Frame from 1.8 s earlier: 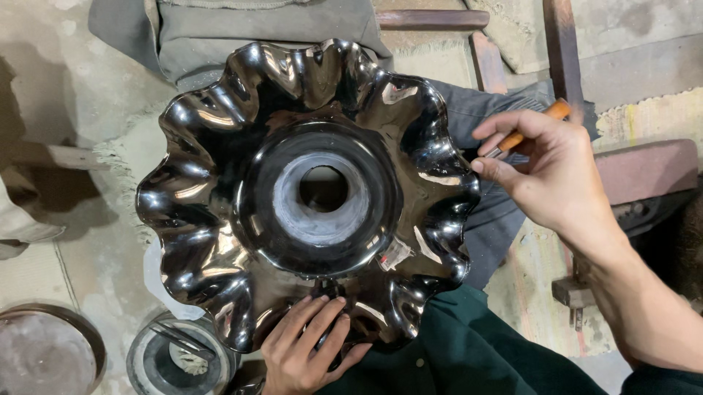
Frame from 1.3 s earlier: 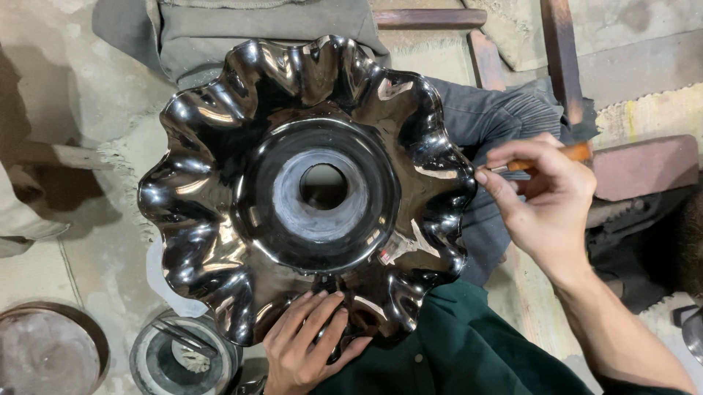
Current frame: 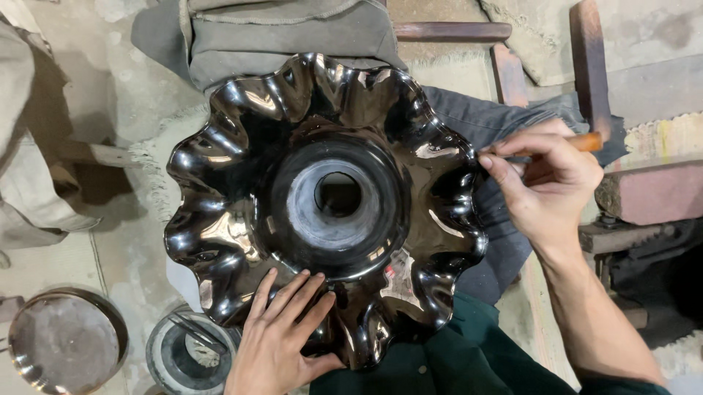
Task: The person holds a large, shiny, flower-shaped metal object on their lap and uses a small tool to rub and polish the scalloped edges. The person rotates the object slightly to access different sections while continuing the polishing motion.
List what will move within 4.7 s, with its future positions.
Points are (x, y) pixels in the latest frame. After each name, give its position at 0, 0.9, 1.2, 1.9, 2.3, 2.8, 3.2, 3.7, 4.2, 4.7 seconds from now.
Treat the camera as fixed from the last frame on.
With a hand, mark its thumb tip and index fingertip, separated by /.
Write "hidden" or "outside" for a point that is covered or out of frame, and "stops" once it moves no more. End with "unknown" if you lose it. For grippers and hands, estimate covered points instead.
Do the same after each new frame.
small orange-handled tool: (543, 148) (539, 172) (538, 177) (532, 193) (531, 198) (528, 194) (524, 183) (513, 165) (518, 175) (528, 172)
left hand: (338, 367)/(328, 299) (343, 368)/(329, 300) (344, 368)/(328, 301) (344, 367)/(330, 300) (344, 365)/(328, 299) (342, 366)/(326, 300) (348, 363)/(328, 300) (359, 363)/(333, 304) (358, 363)/(333, 306) (383, 366)/(345, 313)
right hand: (487, 154)/(501, 153) (490, 167)/(506, 168) (489, 168)/(507, 172) (486, 183)/(500, 189) (481, 191)/(493, 195) (479, 200)/(488, 190) (474, 196)/(482, 178) (469, 186)/(472, 167) (472, 197)/(476, 179) (479, 194)/(486, 175)

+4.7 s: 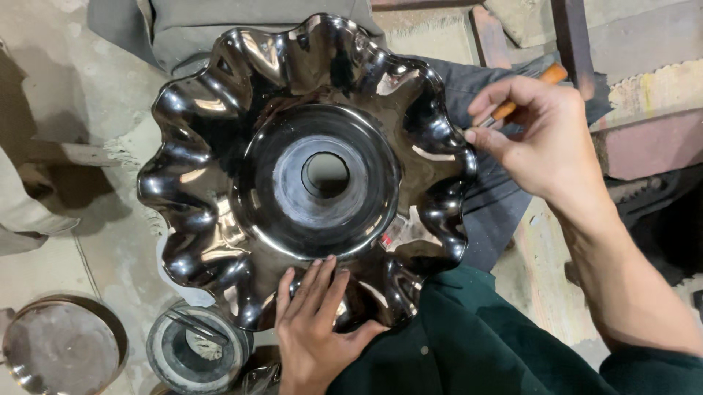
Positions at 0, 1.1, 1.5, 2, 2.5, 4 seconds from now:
shiny flower-shaped metal bowl: (312, 178) (312, 177) (312, 177) (316, 176) (313, 172) (310, 155)
small orange-handled tool: (516, 102) (476, 23) (497, 35) (508, 50) (498, 49) (462, 19)
left hand: (384, 321)/(342, 274) (346, 338)/(353, 251) (349, 334)/(355, 252) (352, 328)/(358, 249) (376, 317)/(361, 251) (397, 283)/(371, 218)
right hand: (468, 133)/(473, 111) (440, 69)/(441, 47) (446, 71)/(453, 55) (459, 85)/(465, 69) (440, 63)/(457, 60) (418, 57)/(426, 40)

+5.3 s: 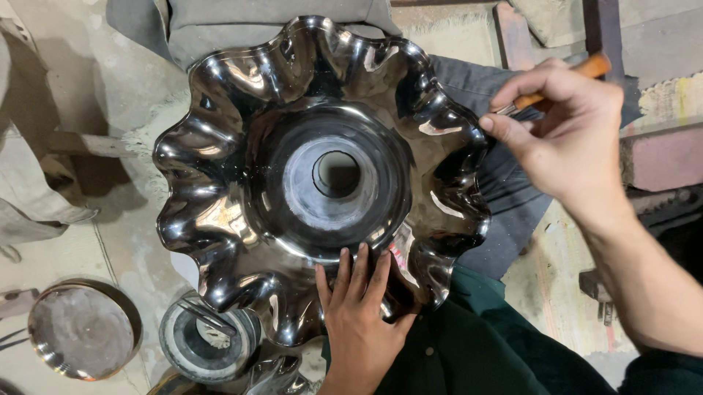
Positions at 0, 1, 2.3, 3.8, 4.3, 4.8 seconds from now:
shiny flower-shaped metal bowl: (325, 179) (341, 184) (348, 179) (334, 173) (332, 181) (330, 185)
small orange-handled tool: (547, 90) (567, 162) outside (502, 19) (494, 41) (503, 55)
left hand: (415, 313)/(385, 252) (385, 363)/(359, 274) (350, 354)/(320, 273) (335, 340)/(323, 258) (341, 347)/(325, 271) (340, 349)/(323, 276)
right hand: (483, 114)/(495, 102) (507, 154)/(529, 164) (468, 27)/(486, 31) (458, 62)/(458, 49) (459, 84)/(458, 67) (476, 94)/(469, 79)

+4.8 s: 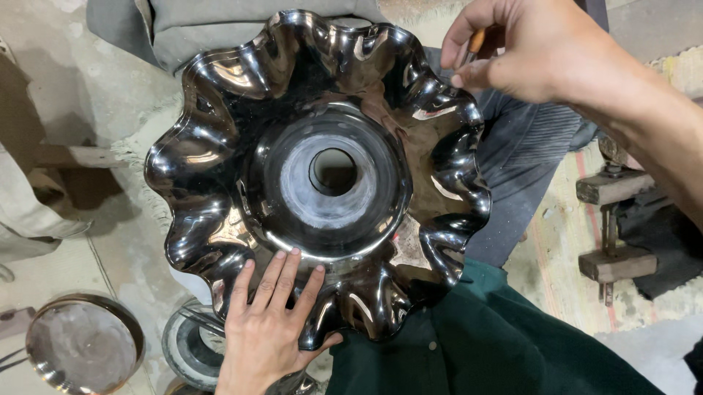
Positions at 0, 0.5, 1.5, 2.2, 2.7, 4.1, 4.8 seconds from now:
small orange-handled tool: (480, 35) (529, 60) (546, 100) (547, 142) (542, 151) (532, 134) (517, 47)
left hand: (342, 338)/(321, 267) (342, 339)/(318, 271) (344, 339)/(320, 273) (347, 337)/(323, 272) (349, 336)/(325, 272) (360, 334)/(326, 273) (325, 348)/(310, 272)
right hand: (457, 75)/(449, 61) (479, 95)/(479, 85) (488, 108)/(493, 104) (492, 133)/(503, 142) (489, 139)/(504, 153) (482, 152)/(490, 139) (466, 90)/(469, 72)

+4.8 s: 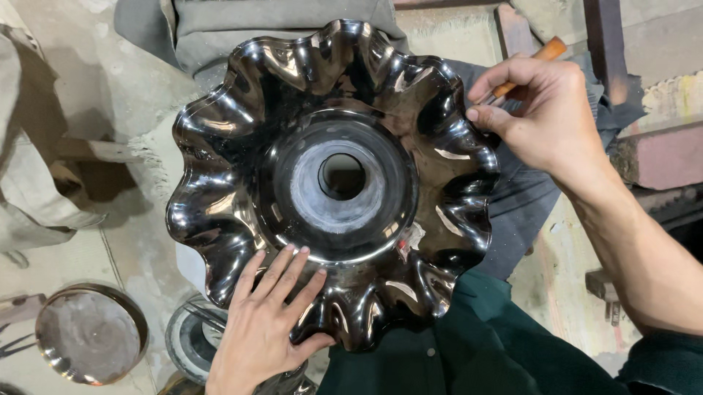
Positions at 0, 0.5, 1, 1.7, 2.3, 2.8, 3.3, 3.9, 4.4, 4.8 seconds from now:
small orange-handled tool: (518, 77) (525, 84) (548, 107) (559, 169) (552, 175) (519, 87) (525, 111) (525, 128) (527, 127) (530, 131)
left hand: (333, 340)/(323, 270) (337, 337)/(326, 267) (336, 334)/(324, 269) (337, 333)/(322, 268) (338, 335)/(325, 277) (376, 335)/(353, 285) (323, 339)/(328, 273) stops
right hand: (472, 112)/(474, 97) (480, 120)/(482, 106) (497, 137)/(503, 122) (510, 165)/(516, 173) (503, 167)/(512, 179) (478, 104)/(485, 107) (478, 117)/(488, 123) (480, 136)/(489, 138) (477, 143)/(486, 137) (481, 158)/(488, 142)

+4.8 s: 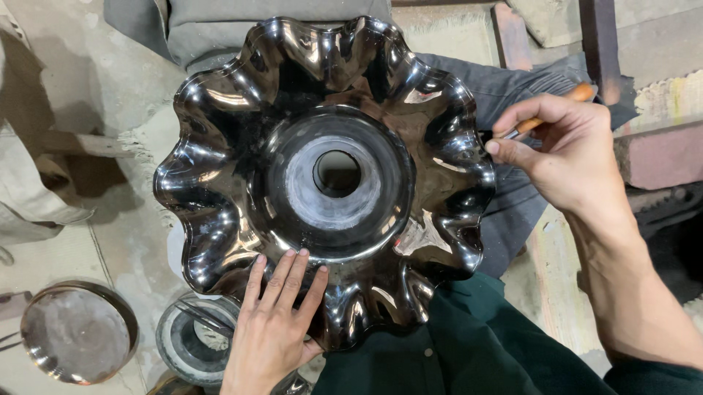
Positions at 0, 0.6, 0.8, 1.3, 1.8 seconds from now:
small orange-handled tool: (542, 116) (559, 161) (560, 184) (554, 191) (542, 105)
left hand: (322, 341)/(327, 264) (315, 340)/(326, 267) (316, 339)/(326, 267) (330, 337)/(325, 269) (376, 338)/(354, 266)
right hand: (488, 146)/(495, 129) (501, 171)/(512, 171) (502, 173)/(510, 184) (506, 187)/(510, 200) (489, 118)/(499, 129)

